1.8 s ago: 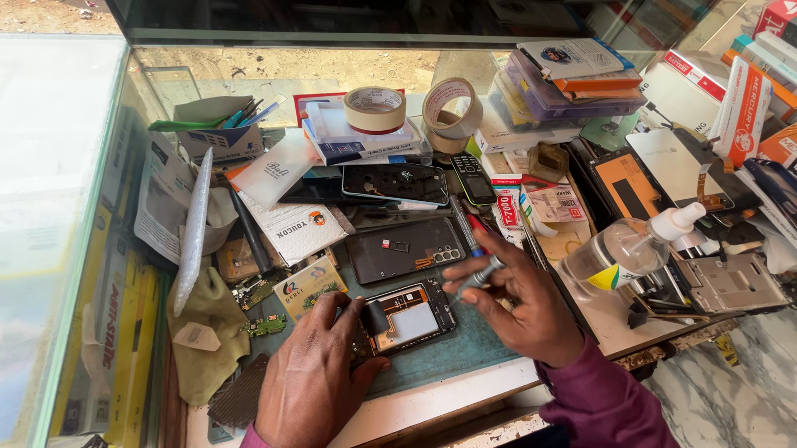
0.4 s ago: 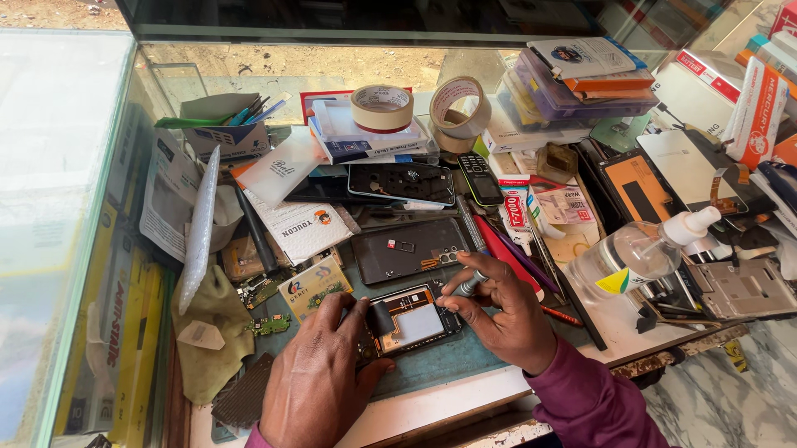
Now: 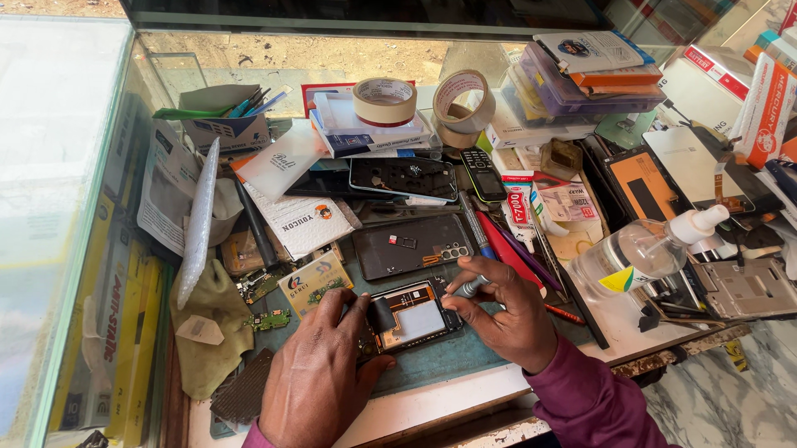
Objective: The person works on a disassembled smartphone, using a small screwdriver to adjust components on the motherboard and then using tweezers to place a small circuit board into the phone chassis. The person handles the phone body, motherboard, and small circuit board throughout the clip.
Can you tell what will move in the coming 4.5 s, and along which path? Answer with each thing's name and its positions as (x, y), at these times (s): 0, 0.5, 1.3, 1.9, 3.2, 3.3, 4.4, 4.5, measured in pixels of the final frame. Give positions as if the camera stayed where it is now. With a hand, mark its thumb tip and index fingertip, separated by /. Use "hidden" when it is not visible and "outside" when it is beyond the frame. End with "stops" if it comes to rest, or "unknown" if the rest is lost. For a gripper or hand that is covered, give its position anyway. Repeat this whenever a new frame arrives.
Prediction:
small grey metal screwdriver: (470, 286) (463, 292) (466, 281) (478, 263) (454, 273) (456, 273) (463, 298) (459, 300)
right hand: (447, 304)/(461, 255) (441, 316)/(447, 266) (457, 297)/(462, 244) (460, 282)/(477, 213) (445, 297)/(440, 239) (447, 296)/(444, 238) (451, 315)/(459, 297) (447, 313)/(459, 294)

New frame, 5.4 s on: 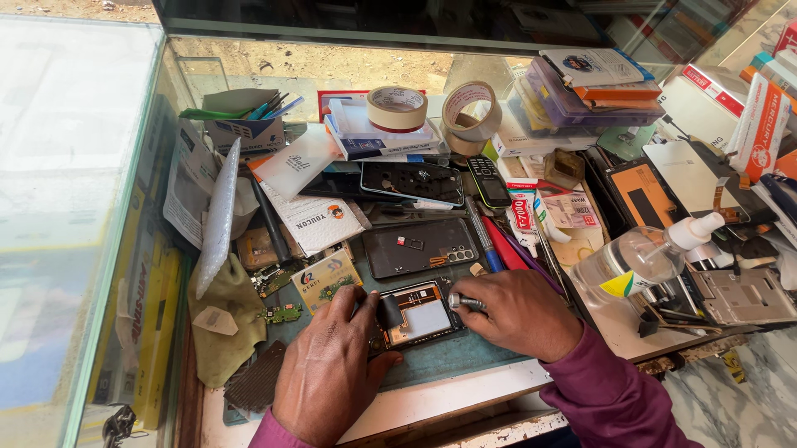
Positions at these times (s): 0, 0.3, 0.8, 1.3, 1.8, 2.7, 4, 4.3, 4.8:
small grey metal screwdriver: (463, 301) (447, 294) (451, 252) (492, 285) (484, 297) (476, 304) (491, 282) (484, 293) (488, 291)
right hand: (457, 312)/(461, 296) (448, 301)/(452, 286) (444, 261)/(438, 242) (477, 306)/(488, 247) (463, 314)/(469, 264) (477, 320)/(464, 271) (482, 304)/(486, 244) (472, 313)/(464, 260) (477, 311)/(475, 259)

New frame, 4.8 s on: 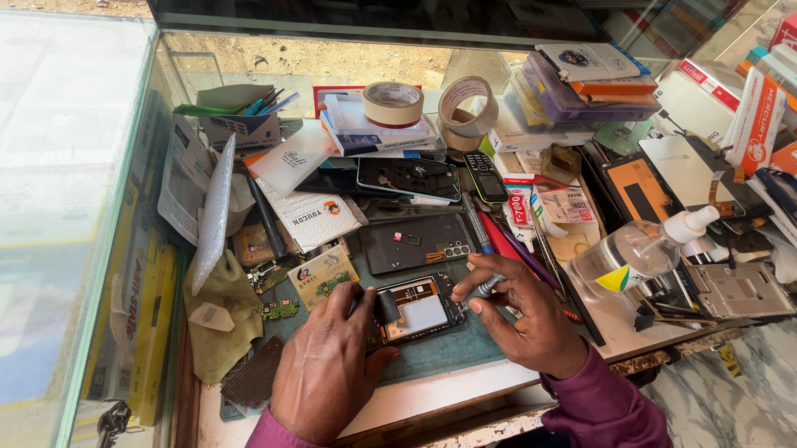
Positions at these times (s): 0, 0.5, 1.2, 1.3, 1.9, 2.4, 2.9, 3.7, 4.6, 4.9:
small grey metal screwdriver: (486, 286) (456, 221) (484, 289) (487, 302) (475, 306) (530, 303) (535, 300) (533, 294) (543, 276) (543, 276)
black phone speaker cover: (451, 301) (451, 301) (451, 301) (451, 301) (456, 303) (507, 292) (512, 284) stops
yellow plastic parts packet: (323, 275) (323, 275) (323, 275) (323, 275) (323, 275) (323, 275) (323, 275) (323, 277) (388, 326) (431, 384)
bright green charging circuit board: (331, 284) (331, 284) (331, 284) (331, 284) (331, 284) (331, 284) (331, 284) (331, 285) (394, 336) (421, 394)
left hand: (393, 354)/(370, 285) (393, 355)/(369, 281) (391, 356)/(371, 285) (390, 357)/(374, 289) (385, 361)/(375, 289) (387, 361)/(374, 289) (384, 361)/(371, 290) (321, 307)/(293, 258) (360, 323)/(368, 316) (415, 362)/(420, 330)
right hand: (474, 306)/(472, 255) (434, 234)/(443, 218) (463, 302)/(459, 276) (468, 343)/(451, 261) (456, 345)/(445, 272) (498, 329)/(498, 256) (509, 323)/(508, 250) (517, 295)/(523, 284) (471, 331)/(464, 309) (446, 380)/(448, 362)

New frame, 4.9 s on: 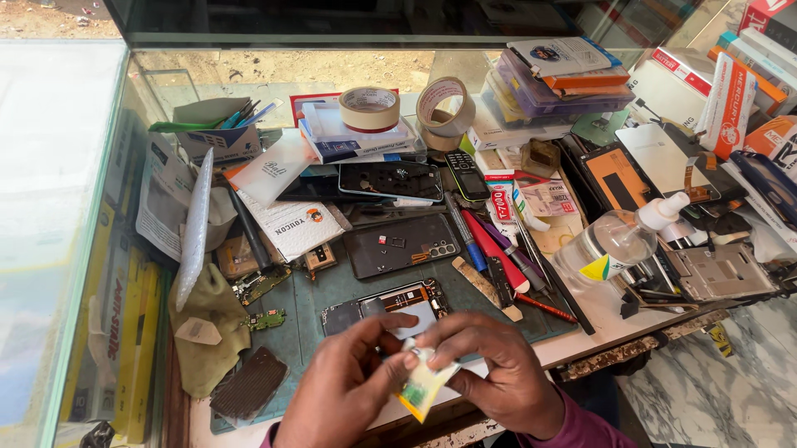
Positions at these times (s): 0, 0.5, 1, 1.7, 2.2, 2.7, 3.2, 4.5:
yellow plastic parts packet: (423, 383) (424, 375) (417, 391) (399, 378) (408, 360) (407, 360) (415, 373) (414, 358)
left hand: (408, 362)/(413, 331) (420, 354)/(419, 356) (423, 364)/(408, 383) (409, 342)/(390, 368) (422, 365)/(416, 357) (420, 370)/(408, 352) (426, 360)/(426, 365) (406, 332)/(411, 350)
right hand: (439, 378)/(440, 360) (442, 368)/(435, 338) (453, 380)/(444, 365) (435, 405)/(445, 390) (431, 382)/(435, 368) (447, 387)/(429, 372) (450, 389)/(438, 376) (419, 396)/(415, 389)

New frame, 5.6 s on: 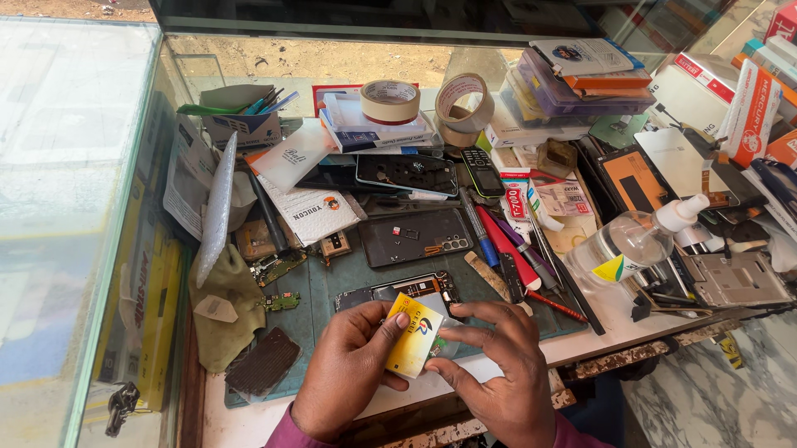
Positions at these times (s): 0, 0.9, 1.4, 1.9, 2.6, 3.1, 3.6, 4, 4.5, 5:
yellow plastic parts packet: (411, 336) (255, 261) (255, 277) stops
bright green charging circuit board: (435, 348) (450, 334) (449, 335) (452, 337) (465, 330) (460, 332) (435, 366) (434, 367) (428, 368) (427, 362)
dark green charging circuit board: (281, 301) (281, 301) (281, 301) (294, 302) (302, 310) (349, 311) (419, 360) (404, 357) (424, 367) (424, 362)
left hand: (402, 315)/(417, 318) (237, 284)/(228, 243) (266, 314)/(270, 281) (290, 309)/(283, 300) (298, 318)/(290, 304) (339, 325)/(343, 296) (413, 352)/(413, 351) (433, 363)/(433, 363) (423, 362)/(423, 363) (416, 355)/(417, 351)
right hand: (432, 370)/(445, 335) (455, 350)/(474, 329) (454, 352)/(471, 329) (454, 354)/(468, 326) (470, 345)/(483, 310) (466, 346)/(473, 316) (448, 381)/(440, 349) (449, 376)/(451, 350) (438, 375)/(434, 341) (420, 400)/(426, 325)

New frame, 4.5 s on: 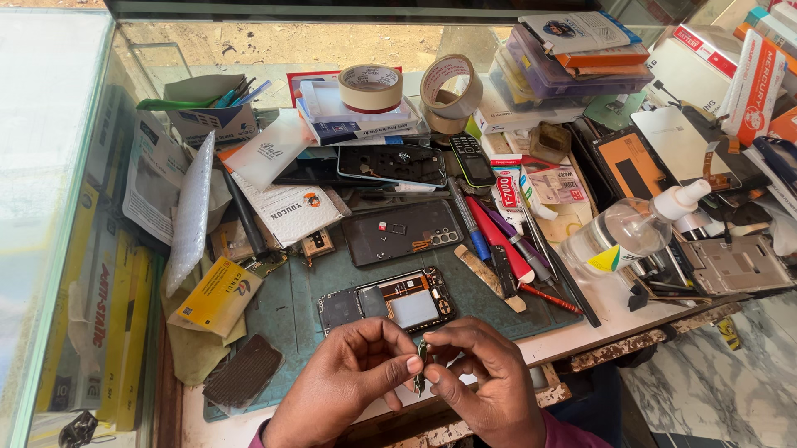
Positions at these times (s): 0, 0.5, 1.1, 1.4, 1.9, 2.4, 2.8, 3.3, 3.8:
bright green charging circuit board: (422, 365) (420, 360) (421, 357) (422, 358) (414, 356) (418, 352) (419, 352) (418, 340) (420, 338)
dark green charging circuit board: (417, 366) (416, 360) (417, 359) (419, 359) (409, 355) (419, 353) (426, 352) (421, 344) (416, 340)
left hand: (416, 360)/(416, 360) (409, 353)/(410, 348) (409, 351)/(412, 347) (411, 353)/(415, 351) (402, 352)/(408, 347) (403, 346)/(409, 342) (412, 350)/(420, 343) (420, 363)/(420, 348) (416, 358)/(422, 344)
right hand: (432, 372)/(427, 336) (414, 398)/(418, 322) (413, 391)/(420, 323) (417, 390)/(421, 324) (409, 392)/(421, 319) (416, 388)/(424, 322) (415, 387)/(421, 319) (413, 384)/(418, 302) (413, 382)/(416, 315)

